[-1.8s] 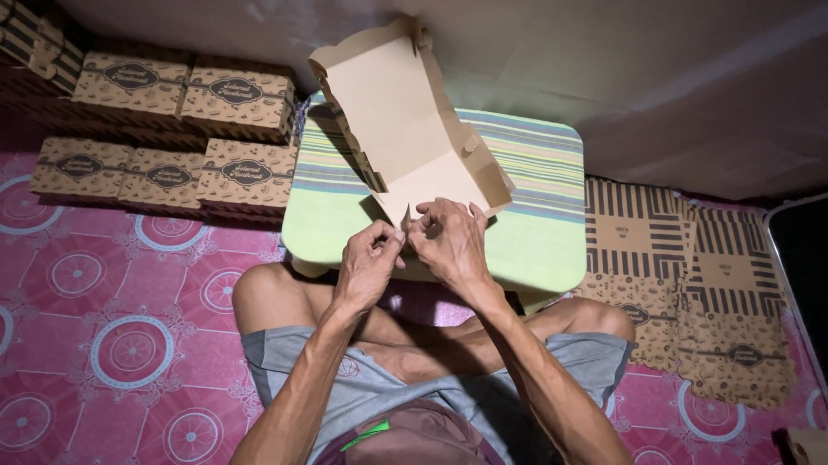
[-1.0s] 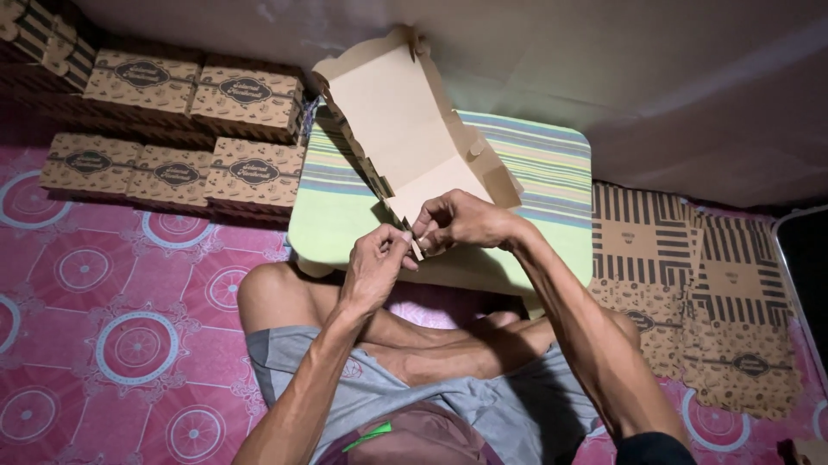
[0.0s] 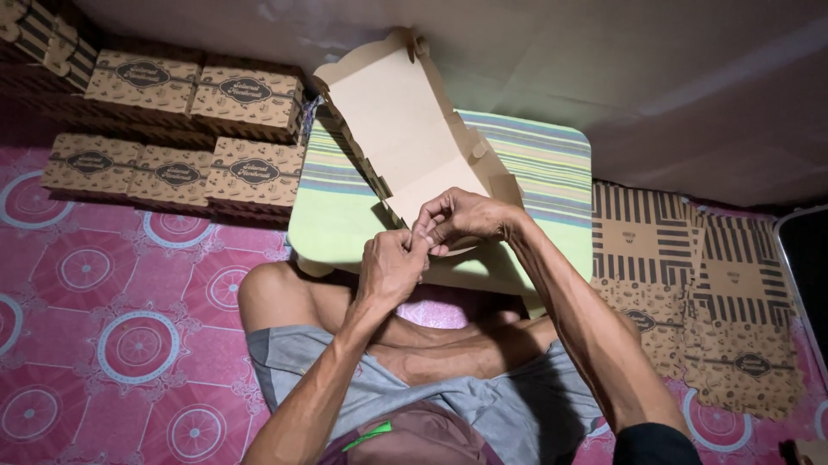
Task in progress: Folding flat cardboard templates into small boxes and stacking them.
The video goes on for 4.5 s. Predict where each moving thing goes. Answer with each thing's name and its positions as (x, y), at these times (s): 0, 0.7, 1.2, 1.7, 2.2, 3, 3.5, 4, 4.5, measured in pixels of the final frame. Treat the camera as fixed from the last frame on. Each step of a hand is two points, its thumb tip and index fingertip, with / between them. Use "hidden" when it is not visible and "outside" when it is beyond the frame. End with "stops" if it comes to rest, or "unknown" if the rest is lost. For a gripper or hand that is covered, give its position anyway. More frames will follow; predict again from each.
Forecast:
brown cardboard box with scalloped lid: (418, 154) (417, 150) (426, 164) (426, 161) (427, 163) (432, 157) (434, 151) (436, 153) (441, 151)
left hand: (425, 238)/(423, 267) (380, 221)/(400, 244) (367, 213)/(365, 215) (374, 169)/(365, 188) (378, 183)/(378, 199) (406, 196)/(398, 205) (393, 200)/(400, 199) (408, 230)/(404, 234) (418, 226)/(418, 236)
right hand: (427, 246)/(422, 237) (422, 258)/(421, 247) (464, 261)/(462, 252) (430, 237)/(431, 224) (430, 255)/(412, 232) (426, 218)/(425, 202) (419, 207)/(417, 199) (424, 211)/(423, 214) (428, 211)/(426, 211)

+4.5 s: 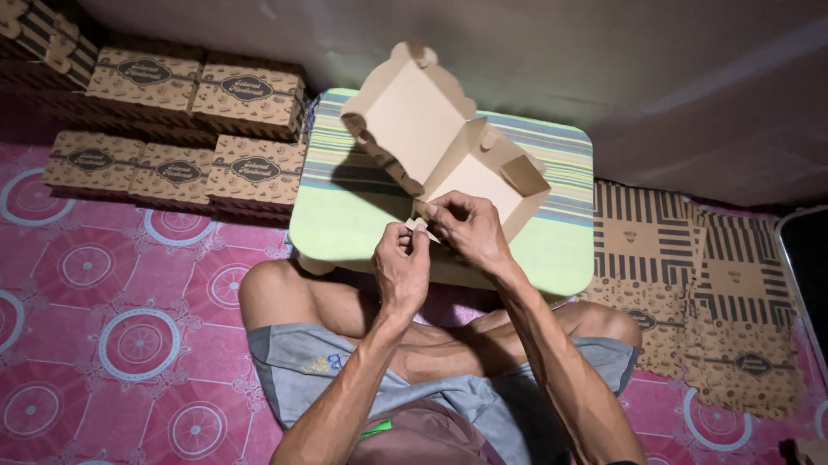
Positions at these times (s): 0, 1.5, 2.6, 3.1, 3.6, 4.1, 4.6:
brown cardboard box with scalloped lid: (444, 152) (468, 156) (467, 158) (466, 163) (462, 165) (459, 165) (456, 167)
right hand: (430, 211)/(428, 212) (435, 208)/(437, 214) (440, 211)/(445, 216) (437, 216)/(440, 221) (436, 217)/(440, 222) (434, 222)/(437, 227) (482, 193)/(476, 188)

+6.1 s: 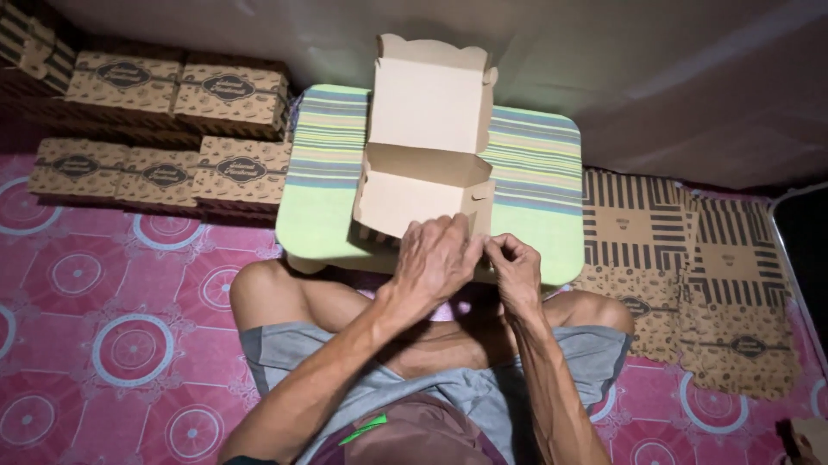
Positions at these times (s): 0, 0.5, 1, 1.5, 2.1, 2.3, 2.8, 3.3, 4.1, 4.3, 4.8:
left hand: (477, 239)/(459, 243) (457, 238)/(450, 249) (456, 235)/(449, 250) (452, 238)/(447, 253) (452, 234)/(454, 242) (452, 235)/(452, 246) (451, 242)/(441, 252) (453, 240)/(447, 242) (461, 242)/(451, 241) (460, 241)/(451, 244) (455, 215)/(441, 225)
right hand: (485, 240)/(482, 252) (478, 244)/(479, 252) (475, 244)/(474, 251) (472, 245)/(472, 254) (470, 243)/(468, 250) (470, 242)/(468, 250) (466, 242)/(464, 251) (478, 247)/(477, 245) (471, 251)/(477, 230) (468, 240)/(473, 235) (468, 243)/(475, 264)

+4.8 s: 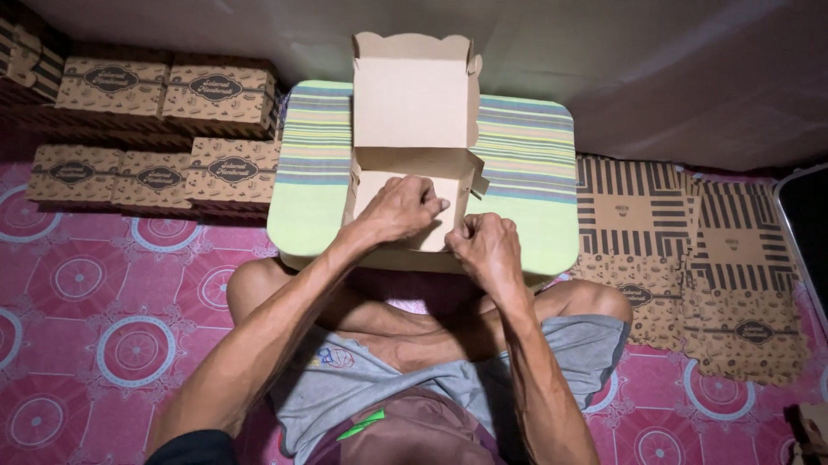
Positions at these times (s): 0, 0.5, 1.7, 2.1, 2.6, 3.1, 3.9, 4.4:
brown cardboard box with scalloped lid: (413, 149) (411, 146) (409, 144) (408, 145) (412, 144) (413, 145) (422, 145) (431, 146)
left hand: (439, 208)/(427, 219) (450, 203)/(436, 212) (435, 203)/(433, 209) (445, 217)/(446, 208) (450, 231)/(455, 217) (456, 236)/(458, 219) (452, 234)/(456, 217) (474, 193)/(449, 204)
right hand: (454, 235)/(462, 255) (432, 259)/(432, 266) (462, 179)/(466, 184) (470, 186)/(475, 201) (473, 183)/(479, 197) (468, 182)/(474, 196) (466, 186)/(471, 201) (467, 211)/(467, 210)

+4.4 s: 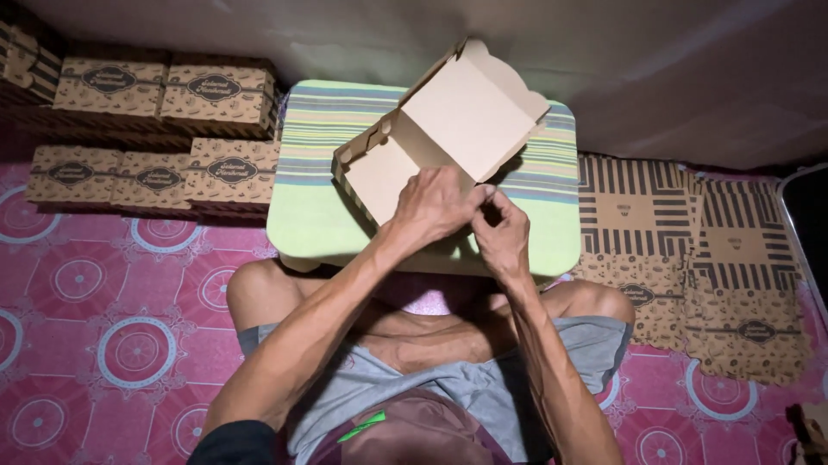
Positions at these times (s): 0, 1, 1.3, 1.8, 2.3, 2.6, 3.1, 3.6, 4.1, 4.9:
brown cardboard box with scalloped lid: (436, 145) (423, 139) (423, 143) (436, 146) (411, 147) (410, 147) (412, 148) (412, 151) (414, 150) (405, 151)
left hand: (480, 192)/(455, 203) (447, 196)/(441, 207) (453, 203)/(447, 213) (472, 185)/(468, 184) (449, 194)/(447, 202) (446, 189)/(442, 193) (443, 196)/(439, 196) (441, 196)/(442, 198) (442, 199)/(442, 200) (438, 200)/(435, 202)

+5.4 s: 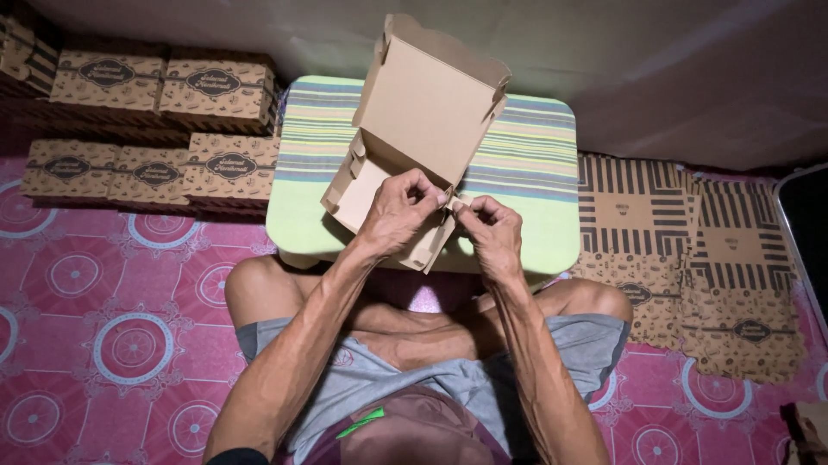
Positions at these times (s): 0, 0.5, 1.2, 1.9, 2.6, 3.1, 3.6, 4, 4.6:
left hand: (440, 202)/(436, 204) (445, 196)/(443, 196) (444, 200)/(439, 201) (372, 146)/(344, 130) (367, 168)/(358, 182) (367, 217)/(351, 221) (371, 219)/(349, 227) (366, 218)/(346, 223) (374, 207)/(351, 221)
right hand: (455, 204)/(459, 216) (469, 199)/(459, 217) (463, 213)/(455, 199) (455, 193)/(460, 216) (475, 177)/(482, 200) (469, 231)/(481, 243) (470, 225)/(485, 237) (474, 214)/(486, 230) (472, 211)/(487, 226)

